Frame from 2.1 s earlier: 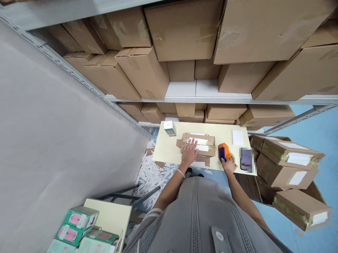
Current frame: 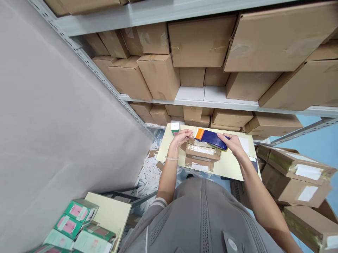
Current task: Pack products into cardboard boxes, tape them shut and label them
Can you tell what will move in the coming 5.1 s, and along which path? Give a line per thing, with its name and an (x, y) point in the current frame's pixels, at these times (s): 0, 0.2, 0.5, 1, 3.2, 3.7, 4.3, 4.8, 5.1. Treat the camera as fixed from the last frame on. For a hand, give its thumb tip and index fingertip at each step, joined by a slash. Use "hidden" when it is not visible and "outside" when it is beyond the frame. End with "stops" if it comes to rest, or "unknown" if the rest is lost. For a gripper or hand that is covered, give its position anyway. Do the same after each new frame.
orange and blue tape dispenser: (210, 138) (225, 142) (228, 142) (238, 145) (236, 149) (235, 149) (231, 148) stops
left hand: (193, 132)/(190, 133) (181, 134)/(180, 135) (178, 139)/(175, 140) (182, 141)/(180, 142) (209, 153)/(201, 143) (220, 161)/(214, 146) (211, 157)/(209, 143) stops
right hand: (218, 134)/(222, 142) (230, 136)/(233, 141) (235, 137)/(238, 140) (244, 139)/(249, 144) (236, 143)/(248, 149) (231, 143)/(245, 148) (232, 143)/(244, 149) unknown

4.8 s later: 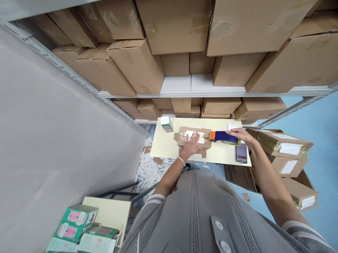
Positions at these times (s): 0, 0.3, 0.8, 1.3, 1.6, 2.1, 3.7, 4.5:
orange and blue tape dispenser: (222, 137) (222, 137) (223, 138) (222, 138) (223, 138) (222, 136) (230, 137) (223, 140)
left hand: (203, 148)/(200, 135) (203, 148)/(200, 135) (203, 148)/(200, 135) (208, 150)/(205, 136) (213, 148)/(212, 136) stops

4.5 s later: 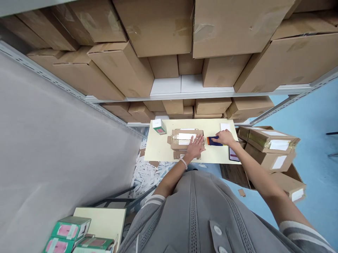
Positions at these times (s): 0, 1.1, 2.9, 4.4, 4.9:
orange and blue tape dispenser: (215, 141) hidden (210, 149) stops
left hand: (206, 149)/(204, 137) (205, 149)/(204, 138) (171, 134)/(175, 136) (164, 138)/(171, 137) (171, 139)/(169, 136)

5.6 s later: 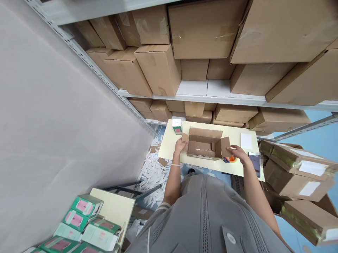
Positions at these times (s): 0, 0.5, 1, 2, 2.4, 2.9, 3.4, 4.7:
small brown cardboard box: (204, 145) (204, 144) (204, 145) (204, 156) (181, 176) outside outside outside
left hand: (188, 142)/(186, 139) (187, 142)/(183, 138) (185, 142)/(183, 139) (183, 161)/(182, 158) (161, 199)/(160, 195) outside outside outside
right hand: (226, 148)/(229, 146) (226, 150)/(234, 142) (226, 151)/(228, 151) unknown

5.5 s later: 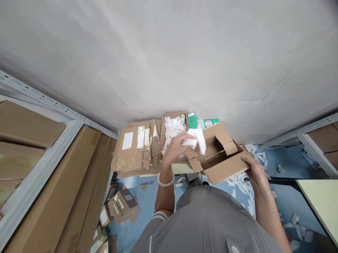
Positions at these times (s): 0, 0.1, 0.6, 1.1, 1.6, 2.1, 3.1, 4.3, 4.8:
small brown cardboard box: (217, 153) (219, 153) (217, 153) (218, 153) (243, 161) outside outside outside outside
bunch of white paper strips: (196, 139) (208, 147) (212, 154) (212, 153) (231, 159) outside outside outside outside
left hand: (191, 145)/(195, 140) (200, 152)/(209, 149) (209, 159)/(216, 144) (201, 149)/(202, 135) (224, 147)/(232, 138) (303, 208)/(322, 211) outside outside outside
right hand: (241, 158)/(244, 158) (241, 158)/(244, 158) (241, 157)/(244, 158) (241, 158)/(243, 158) (269, 187)/(273, 185) outside outside outside outside

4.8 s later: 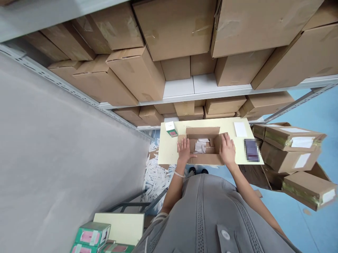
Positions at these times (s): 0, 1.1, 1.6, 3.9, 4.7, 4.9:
green and pink product box: (171, 129) (171, 129) (169, 124) (201, 145) stops
left hand: (197, 155)/(188, 139) (183, 136)/(171, 129) (177, 132)/(173, 121) (200, 147)/(195, 140) (179, 142)/(176, 139) (184, 143)/(184, 139)
right hand: (221, 146)/(222, 135) (211, 153)/(219, 142) (211, 153)/(218, 142) (208, 146)/(209, 141) (229, 148)/(236, 142) (227, 148)/(231, 140)

